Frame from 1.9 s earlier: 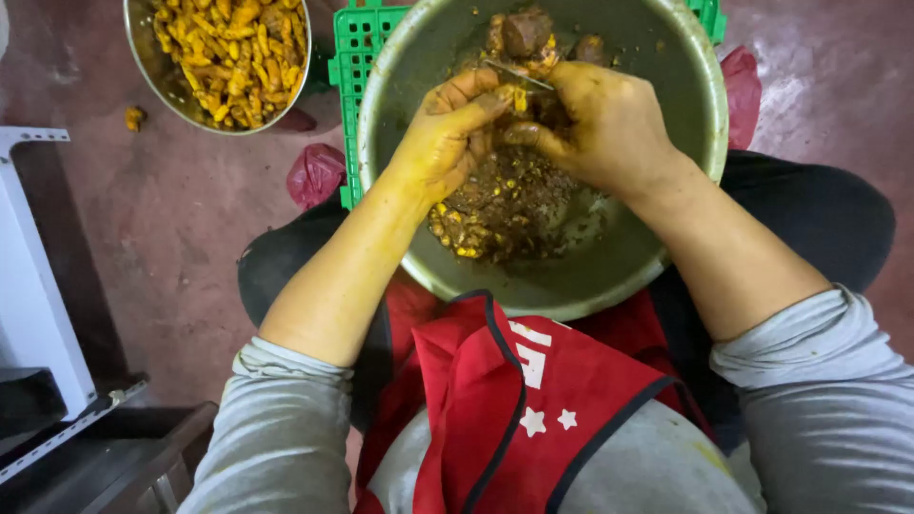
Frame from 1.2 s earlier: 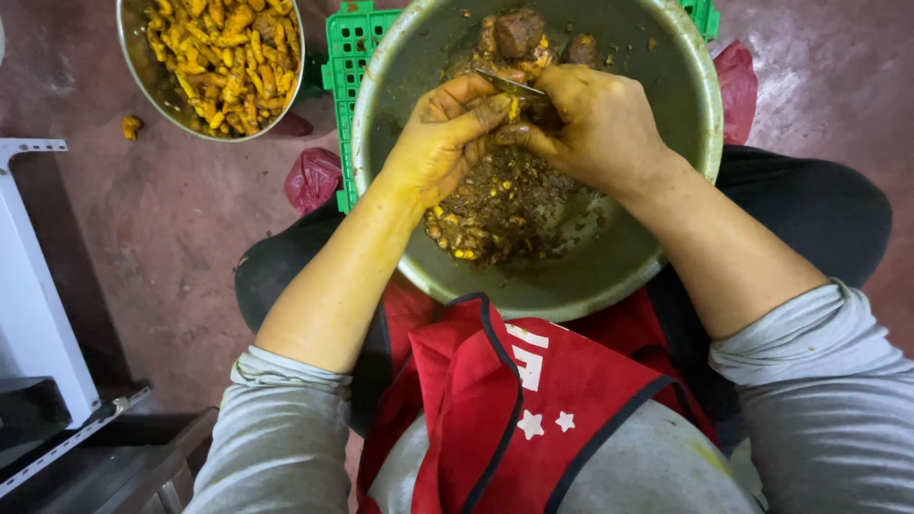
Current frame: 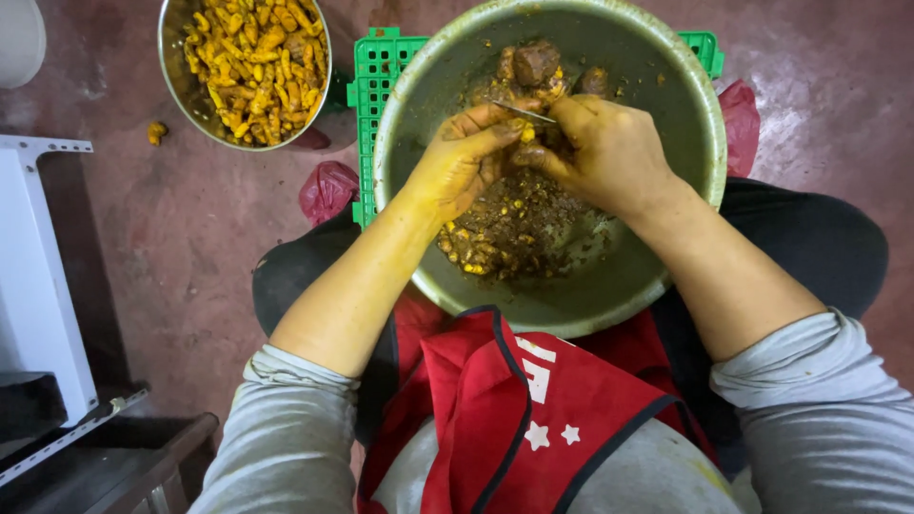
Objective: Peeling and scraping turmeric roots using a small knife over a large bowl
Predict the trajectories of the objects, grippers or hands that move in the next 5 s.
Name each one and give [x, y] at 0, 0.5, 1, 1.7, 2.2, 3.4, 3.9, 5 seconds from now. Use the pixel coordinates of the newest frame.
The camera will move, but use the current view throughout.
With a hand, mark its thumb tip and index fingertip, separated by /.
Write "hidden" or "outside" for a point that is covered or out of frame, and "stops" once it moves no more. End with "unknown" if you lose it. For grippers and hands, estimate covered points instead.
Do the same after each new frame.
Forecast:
right hand: [524, 153]/[552, 120] [530, 150]/[567, 145] [531, 141]/[557, 143] [532, 145]/[565, 131] [530, 139]/[549, 146] [535, 147]/[548, 110] [524, 152]/[556, 126] [526, 145]/[545, 102]

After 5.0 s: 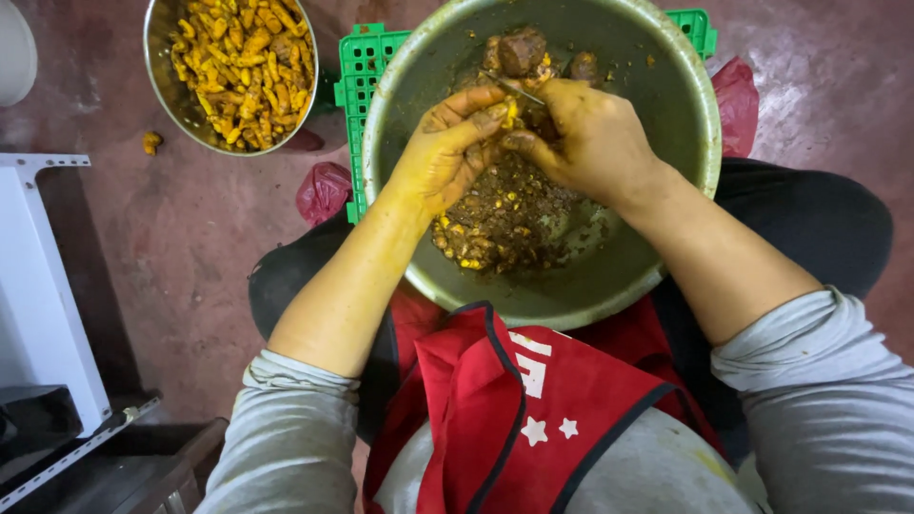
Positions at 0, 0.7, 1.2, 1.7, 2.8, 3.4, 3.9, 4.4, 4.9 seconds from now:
small knife: [527, 94] [512, 94] [493, 121] [530, 62] [505, 112] [509, 99] [515, 78] [503, 90] [496, 108]
small turmeric root piece: [510, 113] [501, 102] [495, 94] [514, 114] [504, 89] [504, 110] [516, 108] [504, 113] [501, 97]
left hand: [498, 120]/[504, 94] [491, 114]/[487, 91] [492, 110]/[491, 79] [505, 128]/[512, 95] [488, 108]/[494, 77] [502, 121]/[500, 101] [508, 133]/[510, 100] [499, 127]/[495, 105] [494, 114]/[500, 89]
right hand: [514, 138]/[532, 93] [529, 112]/[520, 63] [508, 144]/[510, 66] [537, 96]/[543, 27] [515, 134]/[520, 51] [520, 123]/[510, 61] [529, 103]/[519, 50] [517, 115]/[505, 62] [512, 134]/[512, 57]

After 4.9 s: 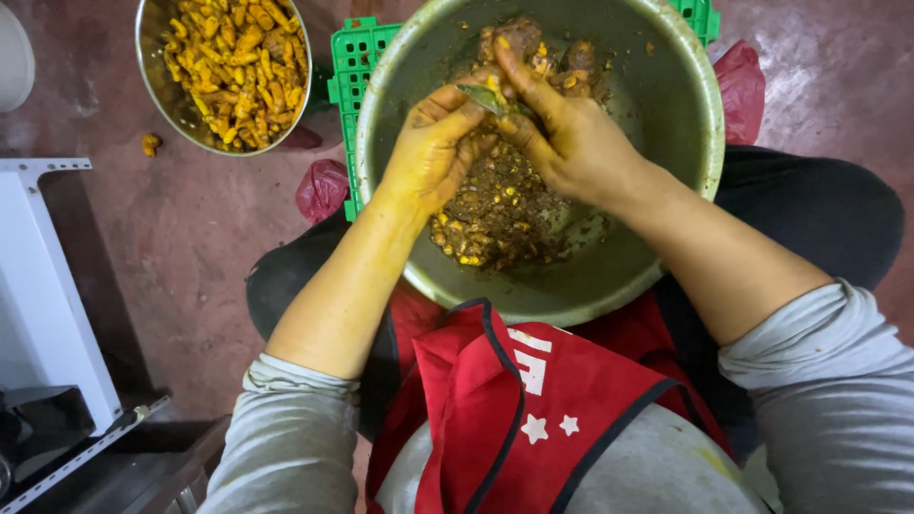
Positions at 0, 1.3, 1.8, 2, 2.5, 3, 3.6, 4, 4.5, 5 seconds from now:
small knife: [488, 100] [493, 98] [495, 89] [497, 88] [516, 82] [505, 84] [489, 105] [499, 91] [504, 76] [517, 76]
left hand: [487, 106]/[493, 80] [489, 109]/[473, 97] [495, 109]/[476, 98] [496, 111]/[474, 102] [498, 108]/[496, 87] [488, 113]/[489, 88] [482, 108]/[485, 81] [483, 105]/[482, 82] [495, 119]/[498, 94] [478, 96]/[483, 69]
right hand: [505, 126]/[503, 47] [505, 125]/[494, 60] [510, 116]/[499, 57] [509, 111]/[485, 73] [524, 98]/[511, 120] [517, 110]/[496, 62] [503, 125]/[495, 52] [514, 113]/[508, 44] [515, 102]/[500, 50] [532, 97]/[525, 86]

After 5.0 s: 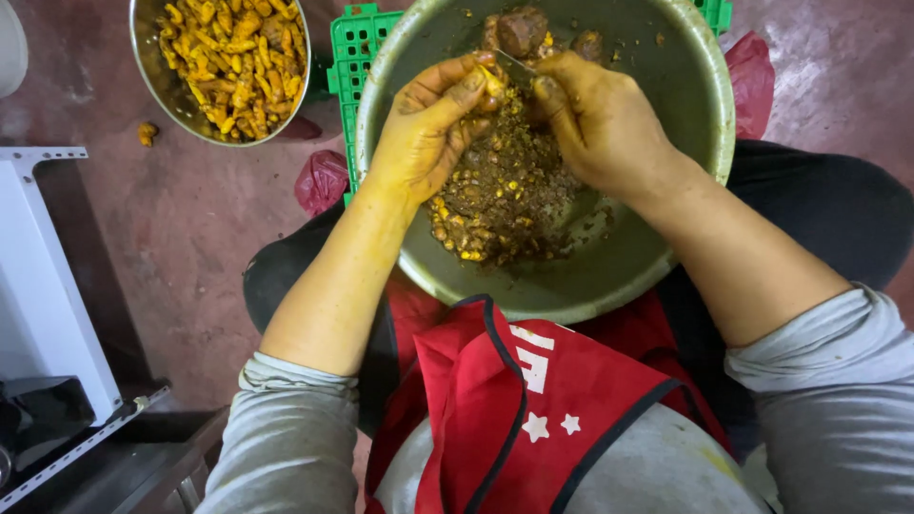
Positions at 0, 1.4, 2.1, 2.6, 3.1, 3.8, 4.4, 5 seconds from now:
small knife: [523, 66] [544, 70] [521, 117] [508, 132] [531, 117] [563, 118] [566, 131] [534, 82]
small turmeric root piece: [491, 81] [510, 82] [503, 96] [494, 91] [191, 60] hidden hidden hidden
left hand: [482, 87]/[488, 59] [497, 106]/[496, 79] [492, 96]/[492, 88] [486, 87]/[485, 81] [160, 31]/[202, 14] [469, 135]/[507, 111] [498, 156]/[510, 132] [523, 107]/[523, 93]
right hand: [539, 88]/[531, 76] [528, 92]/[569, 121] [507, 138]/[559, 131] [506, 152]/[538, 140] [543, 152]/[538, 103] [559, 146]/[577, 104] [565, 162]/[582, 136] [530, 130]/[560, 93]

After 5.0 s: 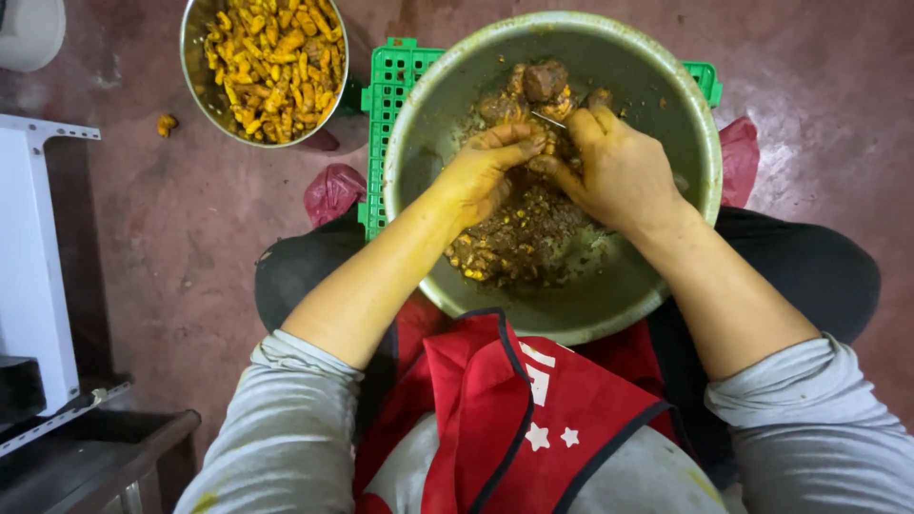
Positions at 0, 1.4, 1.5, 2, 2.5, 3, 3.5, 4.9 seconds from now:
small knife: [554, 121] [566, 123] [562, 120] [558, 145] [561, 133] [570, 114] [558, 121] [539, 130]
short turmeric root piece: [544, 144] [546, 137] [546, 136] [550, 133] [550, 140] [546, 124] [547, 133] [539, 115]
left hand: [540, 143]/[540, 131] [537, 141]/[545, 122] [535, 137]/[538, 123] [537, 149]/[549, 125] [533, 142]/[540, 125] [531, 129]/[542, 109] [540, 139]/[552, 111] [524, 132]/[538, 100]
right hand: [546, 162]/[576, 134] [543, 157]/[581, 138] [550, 156]/[585, 140] [541, 161]/[578, 150] [543, 154]/[578, 139] [565, 129]/[591, 134] [544, 147]/[574, 125] [549, 142]/[556, 77]

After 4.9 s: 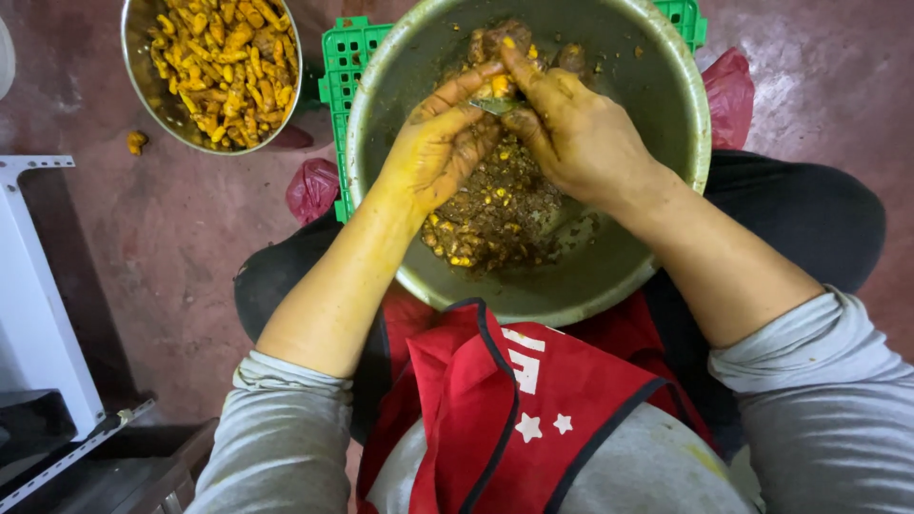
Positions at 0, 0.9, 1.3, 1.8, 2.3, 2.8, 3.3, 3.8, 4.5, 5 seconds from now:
small knife: [498, 106] [495, 95] [498, 100] [501, 98] [505, 94] [501, 94] [515, 85] [516, 91] [516, 104] [503, 128]
short turmeric root piece: [500, 87] [500, 87] [496, 85] [497, 79] [499, 77] [496, 78] [491, 78] [497, 101] [503, 114] [503, 115]
left hand: [487, 108]/[497, 71] [496, 108]/[500, 90] [497, 110]/[505, 72] [490, 104]/[486, 73] [488, 97]/[487, 72] [485, 101]/[482, 76] [485, 98]/[492, 66] [497, 115]/[506, 78] [496, 114]/[502, 93] [496, 111]/[501, 103]
right hand: [511, 117]/[508, 44] [509, 109]/[499, 62] [505, 121]/[499, 65] [506, 119]/[498, 54] [512, 114]/[502, 53] [507, 117]/[501, 57] [525, 106]/[507, 71] [503, 131]/[527, 85] [509, 133]/[537, 112] [510, 137]/[538, 130]

